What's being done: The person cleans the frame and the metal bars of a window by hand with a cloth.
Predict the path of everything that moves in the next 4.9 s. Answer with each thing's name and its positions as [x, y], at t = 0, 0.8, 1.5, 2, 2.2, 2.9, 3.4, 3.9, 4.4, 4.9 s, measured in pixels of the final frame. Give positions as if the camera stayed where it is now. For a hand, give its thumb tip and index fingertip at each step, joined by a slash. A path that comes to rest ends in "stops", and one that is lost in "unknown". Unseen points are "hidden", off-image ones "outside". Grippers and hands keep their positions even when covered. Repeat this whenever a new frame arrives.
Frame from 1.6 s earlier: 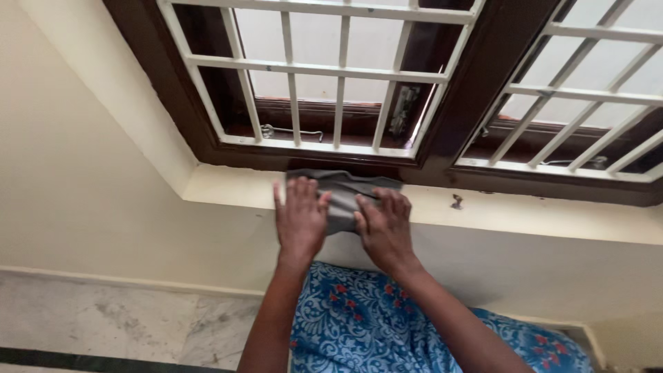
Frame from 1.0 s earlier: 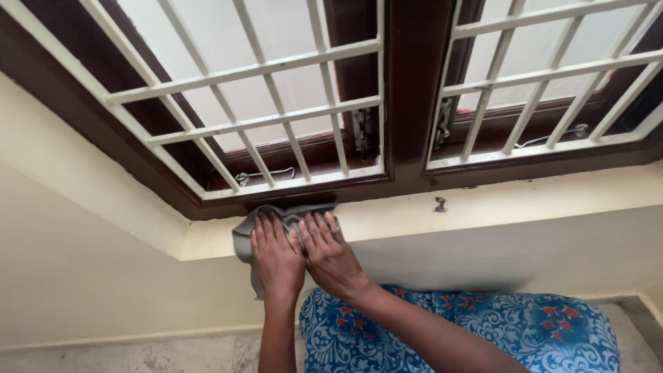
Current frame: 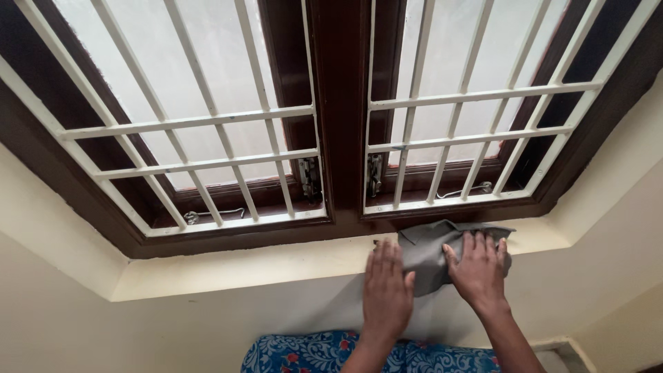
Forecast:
grey cleaning cloth: [448, 254] [449, 254] [330, 272] [298, 282] [201, 289] [274, 274] [417, 267] [172, 285] [255, 252] [277, 255]
left hand: [413, 273]/[395, 245] [409, 281]/[393, 245] [309, 289]/[289, 270] [306, 271]/[279, 261] [227, 270]/[196, 267] [302, 253]/[271, 254] [437, 270]/[420, 250] [202, 260]/[161, 263] [279, 222]/[231, 231] [300, 231]/[255, 234]
right hand: [448, 247]/[468, 231] [450, 245]/[469, 232] [332, 275]/[348, 250] [369, 273]/[372, 247] [453, 237]/[459, 227] [468, 229]/[478, 231] [475, 241]/[479, 229] [351, 219]/[373, 186] [349, 224]/[372, 201] [366, 224]/[378, 207]

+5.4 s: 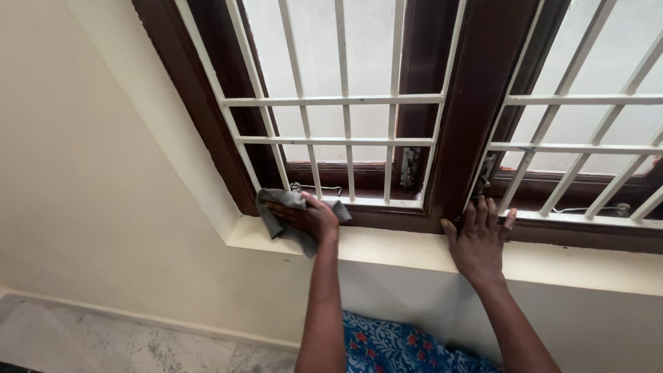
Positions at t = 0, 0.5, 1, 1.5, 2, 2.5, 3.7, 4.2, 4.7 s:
grey cleaning cloth: [296, 216] [411, 229] [346, 234] [269, 227] [391, 240] [374, 232] [339, 216] [313, 228] [297, 228]
left hand: [304, 191]/[270, 205] [452, 221]/[417, 203] [365, 245]/[354, 229] [298, 210]/[255, 206] [432, 233]/[383, 223] [409, 233]/[373, 203] [375, 220]/[339, 190] [347, 223]/[303, 201] [324, 220]/[281, 205]
right hand: [446, 224]/[471, 203] [457, 225]/[472, 201] [452, 227]/[471, 206] [449, 226]/[468, 206] [456, 227]/[475, 207] [455, 230]/[470, 208] [376, 227]/[394, 200] [380, 228]/[396, 204] [382, 229]/[396, 206]

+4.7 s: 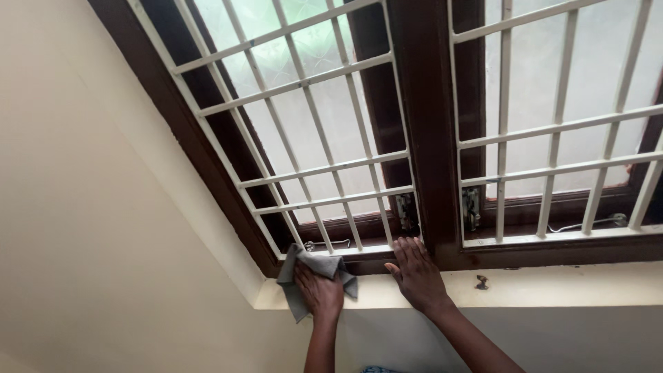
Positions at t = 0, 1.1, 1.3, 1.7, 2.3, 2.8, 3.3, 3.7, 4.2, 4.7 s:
grey cleaning cloth: [314, 278] [257, 241] [231, 194] [219, 159] [246, 211] [268, 219] [376, 181] [401, 182] [300, 199] [254, 208]
left hand: [337, 266]/[297, 258] [272, 231]/[249, 217] [245, 188]/[221, 174] [229, 161]/[205, 146] [262, 215]/[239, 202] [282, 210]/[255, 190] [398, 171]/[366, 140] [413, 172]/[396, 138] [323, 189]/[306, 159] [266, 190]/[215, 184]

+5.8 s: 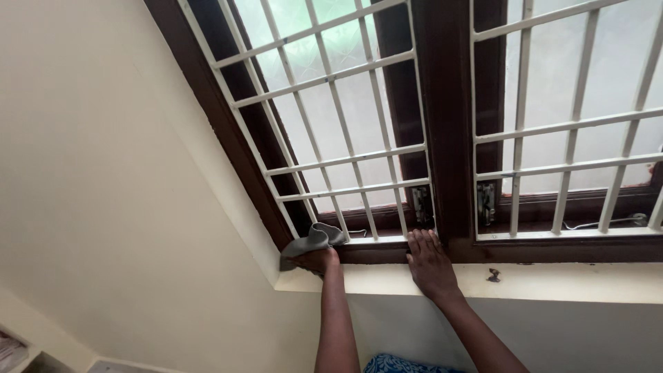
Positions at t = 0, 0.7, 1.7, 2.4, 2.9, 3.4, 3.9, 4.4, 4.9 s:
grey cleaning cloth: [311, 246] [390, 255] [330, 257] [450, 260] [456, 200] [461, 39] [461, 101] [462, 151] [448, 210]
left hand: [322, 236]/[298, 239] [405, 248]/[377, 245] [345, 248]/[311, 253] [462, 254]/[420, 241] [481, 193]/[452, 159] [492, 24]/outside unknown
right hand: [407, 257]/[410, 233] [416, 259]/[415, 236] [420, 256]/[415, 233] [468, 275]/[470, 286] [486, 242]/[486, 230] [558, 112]/[569, 114] [576, 118]/[583, 126] [559, 110]/[570, 119] [552, 115]/[560, 119]

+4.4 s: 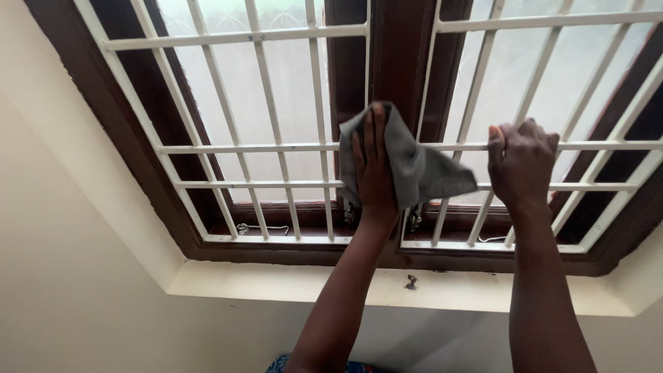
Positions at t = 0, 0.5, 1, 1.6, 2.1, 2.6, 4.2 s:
grey cleaning cloth: [396, 161] [376, 221] [415, 6] [416, 22] [406, 71] [393, 179] [386, 189]
left hand: [414, 149]/[383, 116] [391, 217]/[387, 182] [459, 15]/outside [454, 4]/outside [447, 64]/[402, 15] [419, 173]/[402, 135] [369, 190]/[348, 149]
right hand: [494, 127]/[501, 138] [487, 131]/[491, 136] [495, 134]/[497, 139] [488, 137]/[498, 142] [494, 129]/[504, 139] [496, 134]/[505, 140] [372, 184]/[390, 150]

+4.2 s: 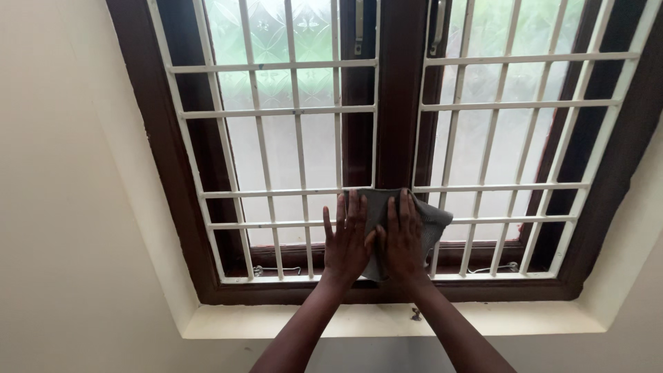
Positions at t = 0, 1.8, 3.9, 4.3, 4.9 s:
grey cleaning cloth: [392, 228] [403, 161] [404, 151] [404, 180] [407, 240]
left hand: [377, 230]/[361, 198] [330, 211]/[323, 217] [328, 218]/[322, 224] stops
right hand: [379, 225]/[393, 198] [390, 147]/[402, 123] [383, 135]/[398, 121] [359, 179]/[397, 151] [377, 247]/[398, 212]

